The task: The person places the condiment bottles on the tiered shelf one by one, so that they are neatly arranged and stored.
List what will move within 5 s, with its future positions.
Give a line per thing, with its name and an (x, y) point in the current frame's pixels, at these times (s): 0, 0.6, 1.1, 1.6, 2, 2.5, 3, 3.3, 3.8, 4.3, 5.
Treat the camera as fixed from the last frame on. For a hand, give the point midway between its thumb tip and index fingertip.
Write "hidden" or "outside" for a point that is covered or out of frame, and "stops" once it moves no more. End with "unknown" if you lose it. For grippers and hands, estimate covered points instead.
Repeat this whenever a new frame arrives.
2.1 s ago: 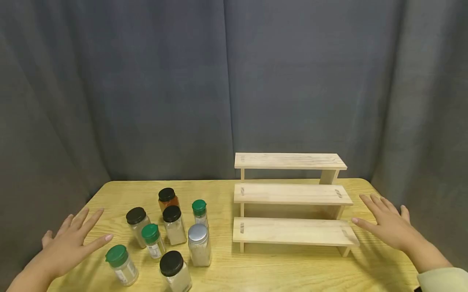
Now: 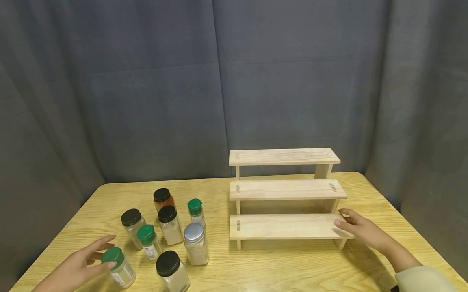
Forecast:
wide green-lidded spice bottle: (119, 268) (119, 268) (120, 268) (120, 267) (119, 267) (118, 267) (113, 262) (115, 255) (121, 244) (131, 232) (163, 212)
left hand: (124, 243) (126, 248) (126, 250) (126, 251) (125, 252) (124, 250) (118, 242) (121, 237) (126, 225) (134, 214) (167, 195)

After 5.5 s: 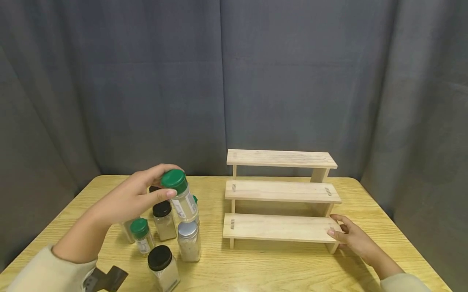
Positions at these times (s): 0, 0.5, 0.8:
wide green-lidded spice bottle: (180, 195) (200, 183) (212, 178)
left hand: (184, 181) (204, 170) (215, 166)

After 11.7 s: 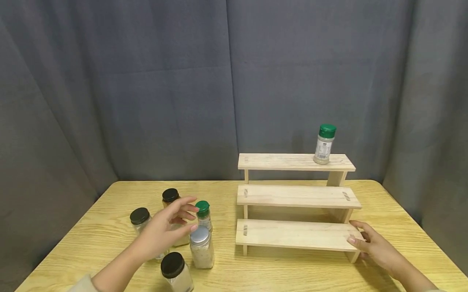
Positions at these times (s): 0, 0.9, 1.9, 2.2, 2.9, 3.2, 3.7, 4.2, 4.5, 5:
left hand: (201, 208) (186, 246) (184, 253) (185, 255) (187, 257) (186, 258) (186, 261) (186, 262) (187, 263) (186, 266)

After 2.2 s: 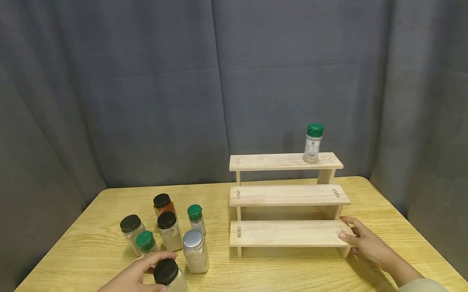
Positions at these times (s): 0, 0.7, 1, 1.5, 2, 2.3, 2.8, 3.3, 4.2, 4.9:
black-lidded square jar of pale powder: (171, 278) (171, 278) (171, 278) (171, 278) (172, 279) (174, 279) (175, 280) (178, 280) (195, 275) (212, 261)
left hand: (179, 260) (181, 262) (180, 263) (180, 266) (180, 267) (181, 268) (181, 272) (185, 272) (200, 256) (216, 237)

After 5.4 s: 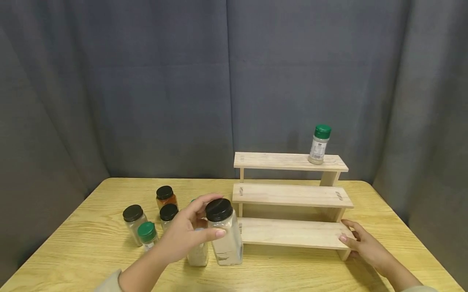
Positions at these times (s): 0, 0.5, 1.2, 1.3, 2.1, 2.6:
black-lidded square jar of pale powder: (224, 232) (231, 205) (242, 179) (245, 176) (263, 155) (273, 147)
left hand: (225, 209) (230, 183) (241, 158) (243, 156) (262, 137) (274, 130)

